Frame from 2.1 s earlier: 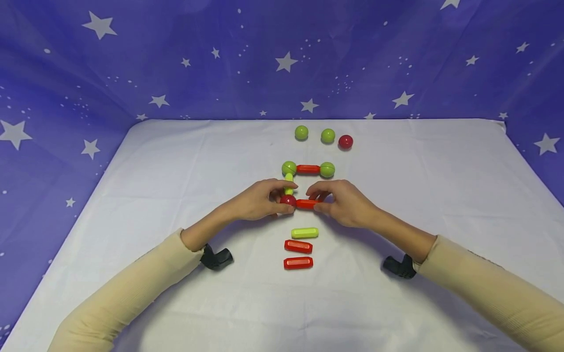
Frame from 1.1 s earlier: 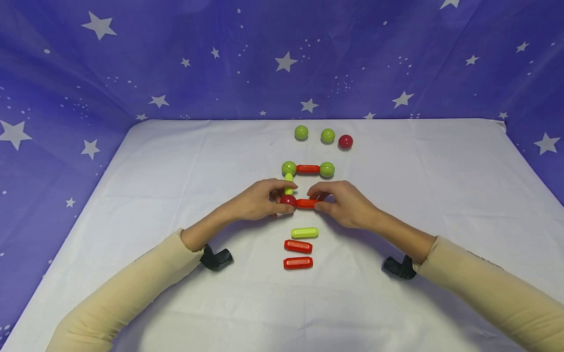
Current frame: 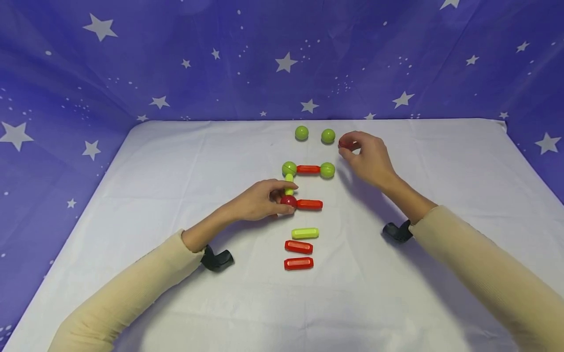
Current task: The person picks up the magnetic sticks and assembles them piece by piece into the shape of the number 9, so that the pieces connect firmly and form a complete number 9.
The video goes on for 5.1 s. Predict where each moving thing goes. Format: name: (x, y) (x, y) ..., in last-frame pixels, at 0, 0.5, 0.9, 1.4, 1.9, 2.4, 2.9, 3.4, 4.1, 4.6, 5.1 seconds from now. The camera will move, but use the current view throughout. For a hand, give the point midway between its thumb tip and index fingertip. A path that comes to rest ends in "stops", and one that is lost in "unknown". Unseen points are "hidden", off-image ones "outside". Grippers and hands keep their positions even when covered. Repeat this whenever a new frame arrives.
red magnetic ball: (345, 143) (345, 143) (346, 143) (347, 143) (348, 144) (348, 152) (345, 171) (337, 193) (331, 203) stops
right hand: (340, 146) (345, 135) (344, 140) (344, 140) (346, 141) (345, 152) (342, 171) (333, 195) (327, 206) stops

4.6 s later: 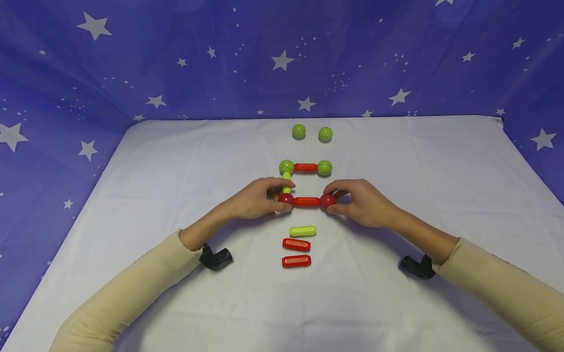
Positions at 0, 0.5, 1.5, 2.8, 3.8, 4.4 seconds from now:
lime green magnetic stick: (303, 231) (303, 231) (303, 231) (315, 227) (328, 213) (331, 204)
right hand: (325, 205) (325, 205) (309, 222) (314, 227) (323, 216) (325, 206)

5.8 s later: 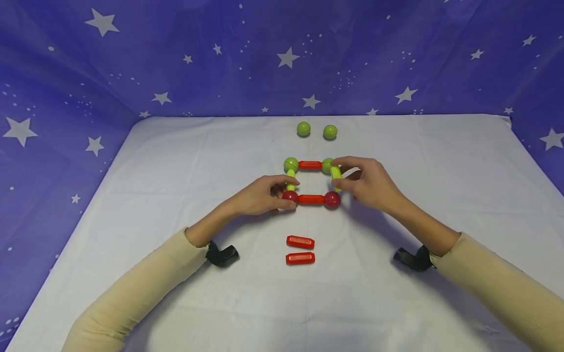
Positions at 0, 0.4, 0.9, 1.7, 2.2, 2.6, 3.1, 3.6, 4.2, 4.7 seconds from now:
right hand: (332, 175) (332, 174) (332, 175) (330, 178) (329, 178) (329, 180) (328, 180) (329, 181) (334, 187) (325, 209)

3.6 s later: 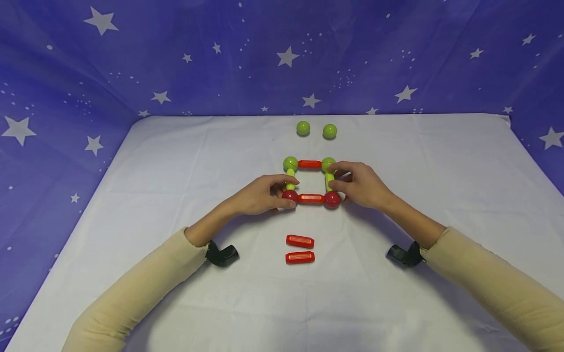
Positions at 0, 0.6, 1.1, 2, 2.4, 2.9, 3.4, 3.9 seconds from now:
red magnetic stick: (300, 241) (300, 241) (300, 241) (300, 241) (300, 242) (313, 240) (332, 236) (332, 236)
right hand: (328, 180) (333, 186) (325, 208) (300, 240) (300, 241) (313, 240) (333, 235) (326, 239)

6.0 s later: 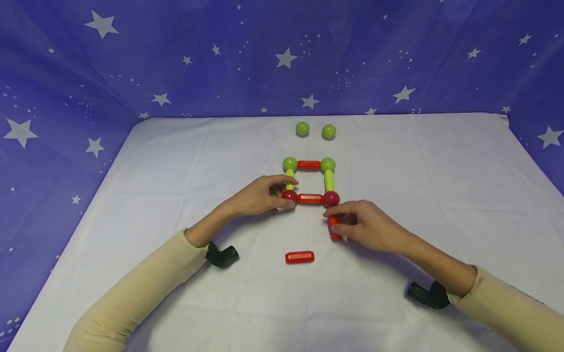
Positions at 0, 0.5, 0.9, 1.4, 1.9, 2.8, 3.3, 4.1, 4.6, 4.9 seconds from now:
right hand: (328, 227) (331, 222) (329, 220) (327, 219) (327, 220) (335, 191) (337, 132) (328, 128) stops

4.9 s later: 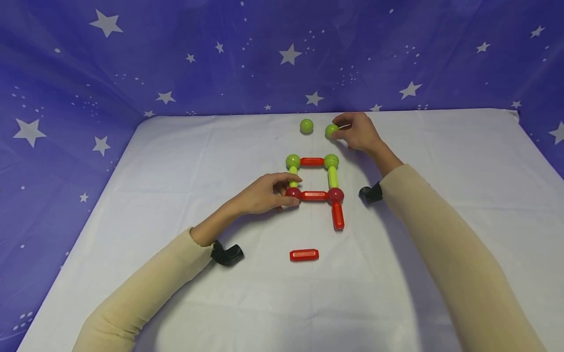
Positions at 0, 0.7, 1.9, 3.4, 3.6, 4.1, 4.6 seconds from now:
lime green magnetic ball: (332, 131) (339, 132) (338, 162) (345, 239) (347, 244) (347, 245) (343, 239)
right hand: (332, 128) (337, 129) (334, 161) (341, 243) (342, 248) (342, 248) (341, 243)

